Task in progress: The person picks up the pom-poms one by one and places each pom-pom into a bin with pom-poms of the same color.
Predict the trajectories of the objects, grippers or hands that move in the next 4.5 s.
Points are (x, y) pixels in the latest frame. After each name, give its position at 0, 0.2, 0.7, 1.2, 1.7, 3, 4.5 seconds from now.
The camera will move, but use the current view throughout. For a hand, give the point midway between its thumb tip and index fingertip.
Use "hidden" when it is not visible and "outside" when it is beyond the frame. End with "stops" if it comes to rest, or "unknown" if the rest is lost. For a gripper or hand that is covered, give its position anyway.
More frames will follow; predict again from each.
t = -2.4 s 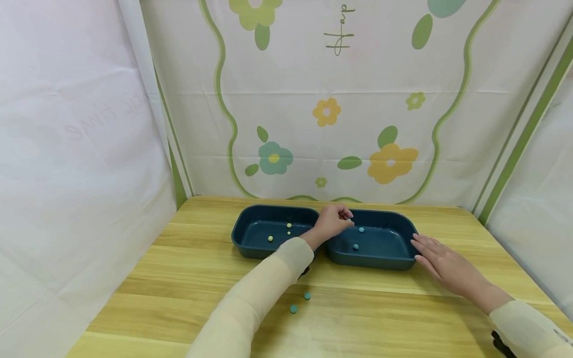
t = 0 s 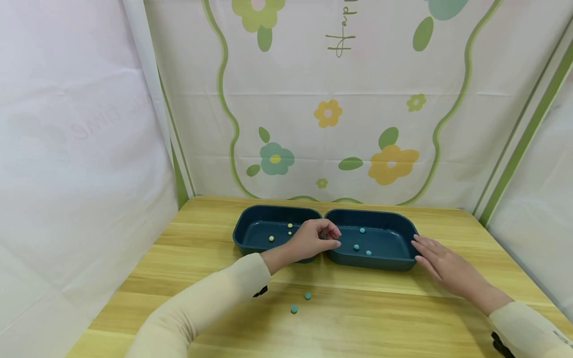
teal pom-pom: (295, 309) (295, 309) (295, 309) (295, 309) (295, 309) (293, 310) (318, 276)
left hand: (341, 243) (336, 253) (319, 278) (303, 293) (300, 305) (298, 317) (323, 282)

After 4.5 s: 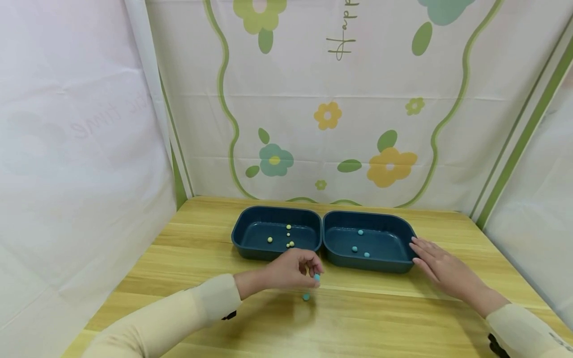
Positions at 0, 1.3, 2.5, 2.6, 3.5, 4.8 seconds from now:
teal pom-pom: (317, 277) (351, 231) (353, 219) (353, 219) (351, 222) (370, 251)
left hand: (322, 283) (357, 234) (359, 222) (358, 222) (356, 224) (351, 225)

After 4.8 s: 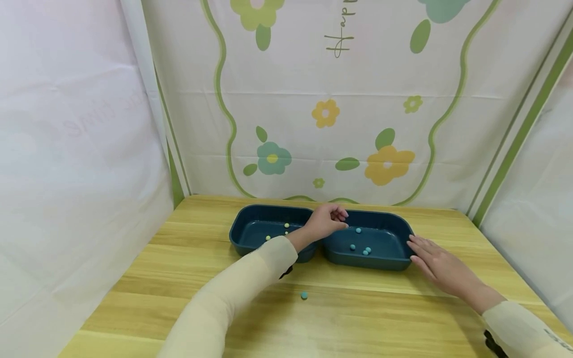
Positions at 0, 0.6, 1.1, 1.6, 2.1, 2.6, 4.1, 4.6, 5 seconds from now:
teal pom-pom: (304, 295) (304, 295) (304, 295) (304, 295) (304, 295) (304, 295) (323, 277) (335, 253) (343, 234)
left hand: (349, 223) (341, 242) (329, 267) (319, 286) (311, 298) (308, 301) (327, 282) (340, 256) (348, 238)

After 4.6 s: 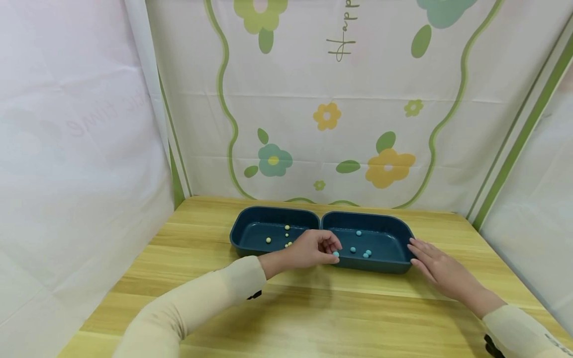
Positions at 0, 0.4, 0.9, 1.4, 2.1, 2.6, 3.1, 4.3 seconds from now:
teal pom-pom: (336, 255) (344, 236) (349, 225) (354, 224) (353, 227) (349, 242) hidden hidden
left hand: (341, 258) (349, 240) (354, 228) (359, 226) (357, 228) (357, 229) (356, 227) (326, 240)

